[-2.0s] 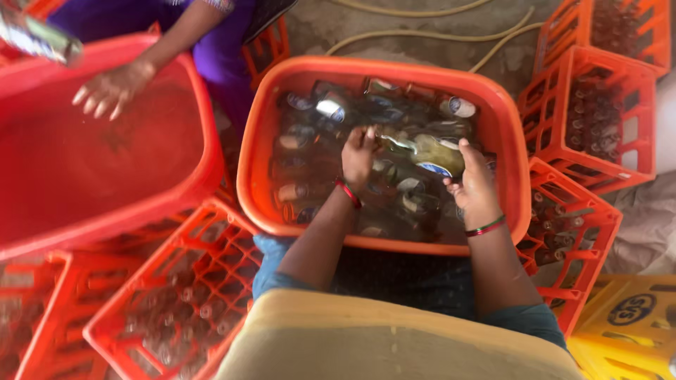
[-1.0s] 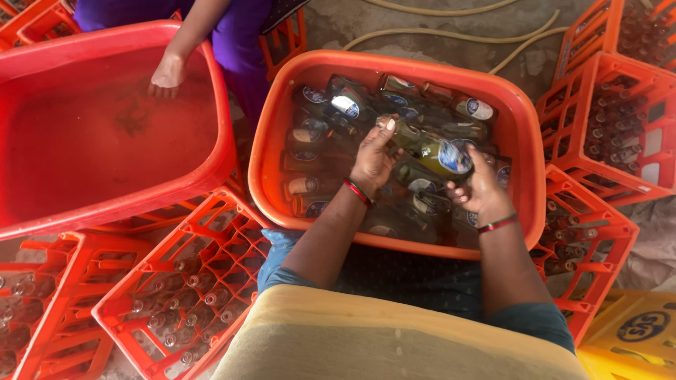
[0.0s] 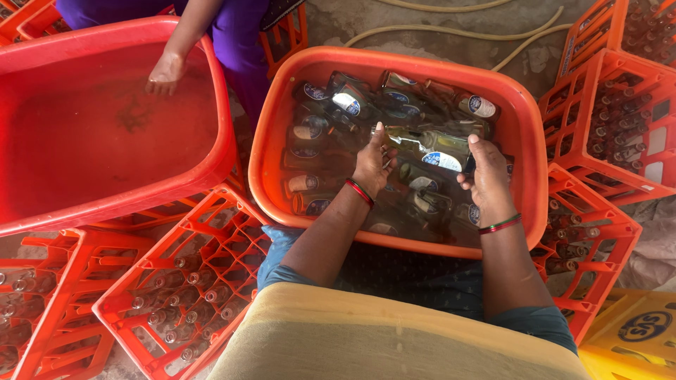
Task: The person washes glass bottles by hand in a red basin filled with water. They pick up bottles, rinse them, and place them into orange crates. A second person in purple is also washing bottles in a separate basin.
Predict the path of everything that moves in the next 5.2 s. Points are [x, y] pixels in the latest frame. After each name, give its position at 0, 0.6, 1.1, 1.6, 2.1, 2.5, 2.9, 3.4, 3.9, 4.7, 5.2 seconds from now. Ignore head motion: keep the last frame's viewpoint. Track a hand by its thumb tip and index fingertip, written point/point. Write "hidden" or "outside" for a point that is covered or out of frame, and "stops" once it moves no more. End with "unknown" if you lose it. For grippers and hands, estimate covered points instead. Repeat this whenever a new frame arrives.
glass bottle with blue and white label: [430, 148] [432, 147] [435, 146] [435, 148] [439, 135] [441, 140] [441, 140] [439, 143] stops
left hand: [379, 125]/[388, 137] [383, 128]/[390, 139] [385, 130]/[392, 141] [384, 131]/[388, 143] [387, 123]/[393, 135] [387, 128]/[393, 138] [390, 129]/[397, 143] stops
right hand: [474, 136]/[468, 145] [479, 133]/[474, 143] [479, 133]/[473, 142] [478, 135]/[471, 143] [484, 123]/[477, 128] [475, 138]/[479, 133] [482, 132]/[482, 134] [478, 133]/[479, 136] [480, 132]/[478, 137] [473, 136]/[472, 140] [468, 138]/[477, 135]

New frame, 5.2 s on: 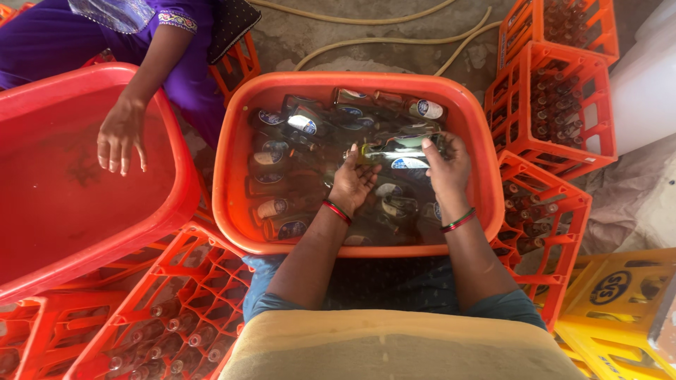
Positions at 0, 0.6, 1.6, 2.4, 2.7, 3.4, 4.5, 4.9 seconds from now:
glass bottle with blue and white label: [401, 152] [409, 145] [411, 148] [374, 157] [373, 161] [350, 167] [343, 167] [396, 152]
left hand: [354, 147]/[367, 153] [356, 146]/[367, 151] [360, 146]/[356, 153] [341, 146]/[340, 148] [336, 152]/[336, 155] [310, 159]/[314, 162] [315, 153]/[319, 160] [364, 134]/[359, 132]
right hand: [426, 141]/[435, 136] [449, 133]/[445, 140] [427, 140]/[444, 127] [399, 149]/[399, 145] [395, 153]/[396, 153] [372, 159]/[379, 149] [370, 156]/[374, 155] [411, 146]/[402, 145]

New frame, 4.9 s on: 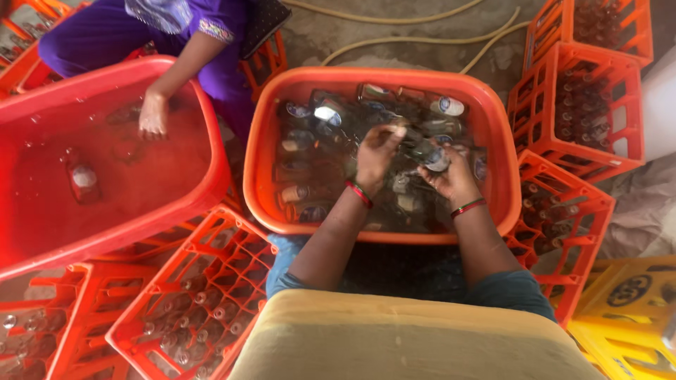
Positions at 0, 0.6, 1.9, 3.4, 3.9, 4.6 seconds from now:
glass bottle with blue and white label: [423, 150] [442, 166] [432, 144] [412, 160] [417, 166] [458, 156]
left hand: [392, 129]/[387, 126] [402, 139]/[404, 139] [389, 142]/[391, 142] [353, 142]/[366, 142] [336, 131]/[352, 150] [401, 176]/[386, 167]
right hand: [437, 145]/[429, 144] [465, 154]/[453, 154] [462, 138]/[480, 124] [429, 157]/[435, 148] [458, 150]/[455, 151] [505, 146]/[503, 141]

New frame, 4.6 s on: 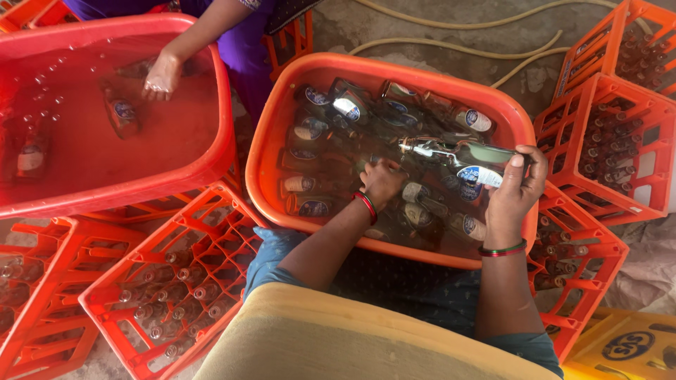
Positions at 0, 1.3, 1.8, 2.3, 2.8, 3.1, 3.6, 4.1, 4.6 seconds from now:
glass bottle with blue and white label: [470, 163] [438, 162] [443, 164] [463, 158] [461, 157] [458, 161] [451, 165] [468, 168] [611, 269]
left hand: [408, 177]/[395, 166] [393, 137]/[411, 148] [388, 145]/[413, 162] [394, 141]/[417, 151] [394, 140]/[421, 151] [399, 142]/[421, 155] [414, 155]/[425, 158] [462, 192]/[462, 145] [445, 202]/[443, 173]
right hand: [519, 157]/[518, 153] [453, 164]/[472, 150] [459, 165]/[478, 153] [523, 156]/[511, 152] [520, 155]/[510, 153] [494, 160]/[507, 148] [488, 168]/[501, 155] [482, 176]/[507, 148] [623, 268]/[646, 267]

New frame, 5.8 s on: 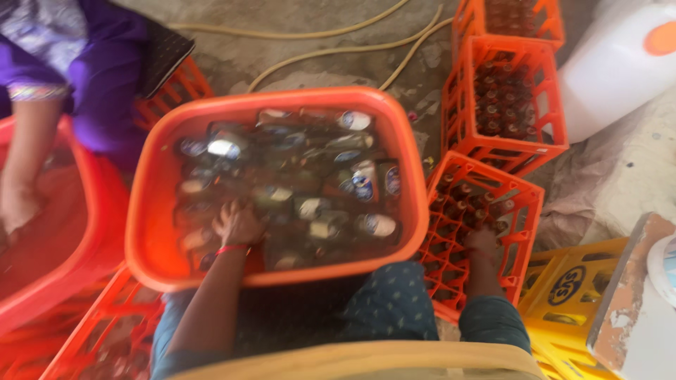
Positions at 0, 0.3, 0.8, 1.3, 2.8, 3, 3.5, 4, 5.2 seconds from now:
glass bottle with blue and white label: hidden hidden hidden hidden [284, 204] [281, 206] [329, 194] [313, 190] [315, 191]
left hand: [271, 220]/[253, 200] [235, 198]/[223, 188] [237, 211]/[234, 209] [250, 218]/[248, 211] [243, 176]/[227, 176] [247, 188]/[238, 180] [275, 186]/[275, 183] [263, 177]/[274, 180] [260, 177]/[266, 179]
right hand: [470, 229]/[479, 226] [436, 183]/[437, 176] [312, 202]/[312, 194] [315, 199]/[317, 192] [310, 197]/[313, 187] [300, 199]/[311, 186] [340, 179]/[335, 184] [343, 177]/[339, 180] [345, 179]/[341, 182]

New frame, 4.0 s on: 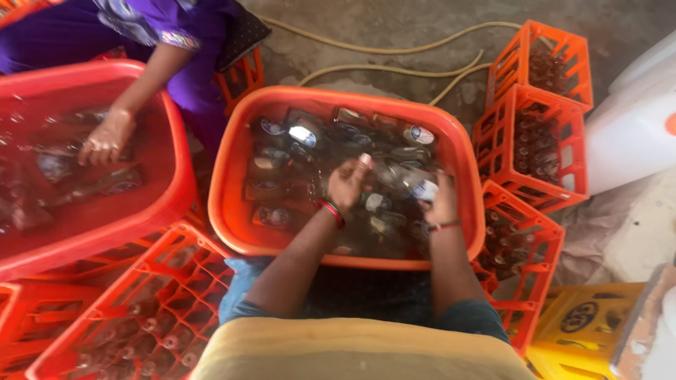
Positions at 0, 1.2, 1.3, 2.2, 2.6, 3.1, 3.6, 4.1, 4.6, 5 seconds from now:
glass bottle with blue and white label: [406, 179] [407, 181] [383, 186] [394, 178] [382, 173] [391, 175] stops
left hand: [361, 163]/[367, 168] [360, 162]/[361, 166] [339, 160]/[343, 166] [356, 156]/[349, 152] [340, 151]/[342, 143] [342, 157]/[341, 164] [347, 160]/[353, 165] [350, 159]/[361, 168] [348, 162]/[361, 167] [344, 163]/[353, 172]
right hand: [436, 170]/[429, 173] [436, 173]/[428, 176] [431, 173]/[426, 173] [431, 169]/[411, 176] [418, 173]/[387, 185] [417, 170]/[414, 166] [427, 163]/[422, 168] stops

